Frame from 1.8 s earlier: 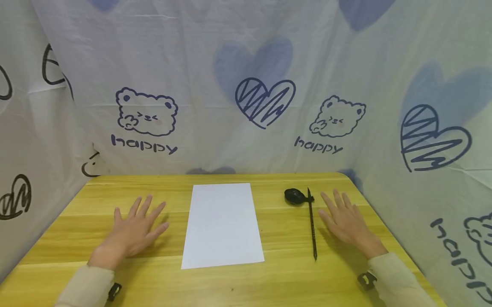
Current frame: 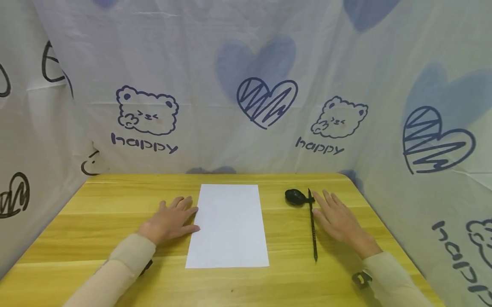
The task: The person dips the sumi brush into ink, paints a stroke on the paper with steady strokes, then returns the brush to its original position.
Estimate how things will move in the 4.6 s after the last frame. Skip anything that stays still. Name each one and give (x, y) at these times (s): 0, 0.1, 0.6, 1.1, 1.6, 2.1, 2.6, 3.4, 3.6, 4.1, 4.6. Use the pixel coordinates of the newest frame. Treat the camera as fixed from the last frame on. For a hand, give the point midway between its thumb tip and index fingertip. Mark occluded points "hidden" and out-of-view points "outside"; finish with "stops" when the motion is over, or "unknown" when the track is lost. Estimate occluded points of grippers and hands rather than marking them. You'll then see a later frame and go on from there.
right hand: (310, 198) (310, 198) (310, 198) (309, 199) (306, 204) (305, 209) (306, 212) (305, 213) (303, 214) (303, 216) (300, 209)

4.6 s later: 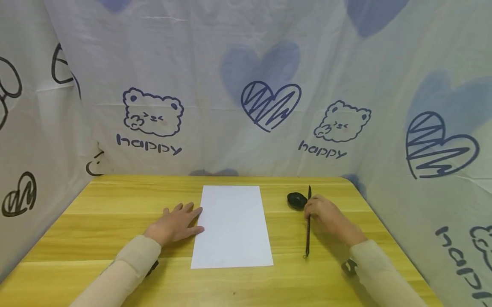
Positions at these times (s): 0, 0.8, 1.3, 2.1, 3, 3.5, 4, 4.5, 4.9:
dark sumi brush: (308, 220) (291, 207) (293, 199) (305, 175) (311, 169) (312, 171) (315, 172) (318, 176) (320, 176)
right hand: (302, 211) (287, 202) (292, 196) (298, 179) (303, 172) (304, 173) (305, 175) (309, 177) (310, 179)

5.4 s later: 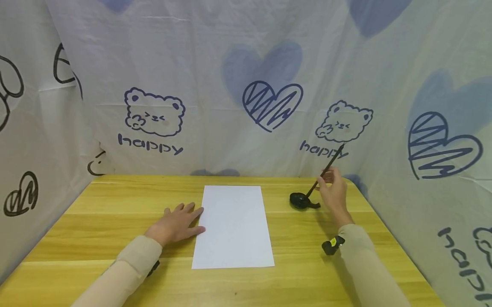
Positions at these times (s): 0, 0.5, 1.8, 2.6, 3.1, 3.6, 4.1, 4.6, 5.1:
dark sumi brush: (324, 171) (326, 172) (330, 174) (329, 173) (327, 173) (325, 171) (323, 171) (322, 169) (315, 165)
right hand: (315, 173) (318, 172) (321, 174) (320, 171) (319, 172) (317, 171) (315, 171) (313, 169) (307, 165)

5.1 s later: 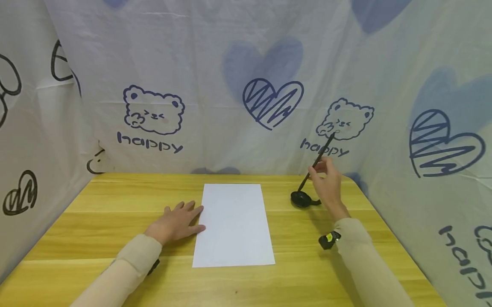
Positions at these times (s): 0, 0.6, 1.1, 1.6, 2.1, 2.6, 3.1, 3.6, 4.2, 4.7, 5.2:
dark sumi brush: (315, 164) (289, 160) (277, 166) (268, 169) (260, 173) (254, 173) (245, 174) (237, 177) (231, 179) (229, 180) (228, 183)
right hand: (307, 164) (280, 163) (269, 168) (260, 170) (254, 174) (248, 175) (238, 176) (232, 178) (227, 180) (224, 182) (224, 184)

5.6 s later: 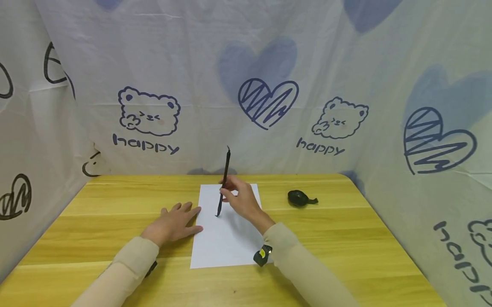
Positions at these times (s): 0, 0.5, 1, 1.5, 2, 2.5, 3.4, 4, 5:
dark sumi brush: (224, 183) (224, 184) (224, 184) (225, 184) (226, 184) (228, 183) (233, 182) (236, 180) (240, 180)
right hand: (220, 185) (220, 186) (220, 187) (221, 187) (222, 186) (224, 185) (229, 185) (232, 184) (235, 183)

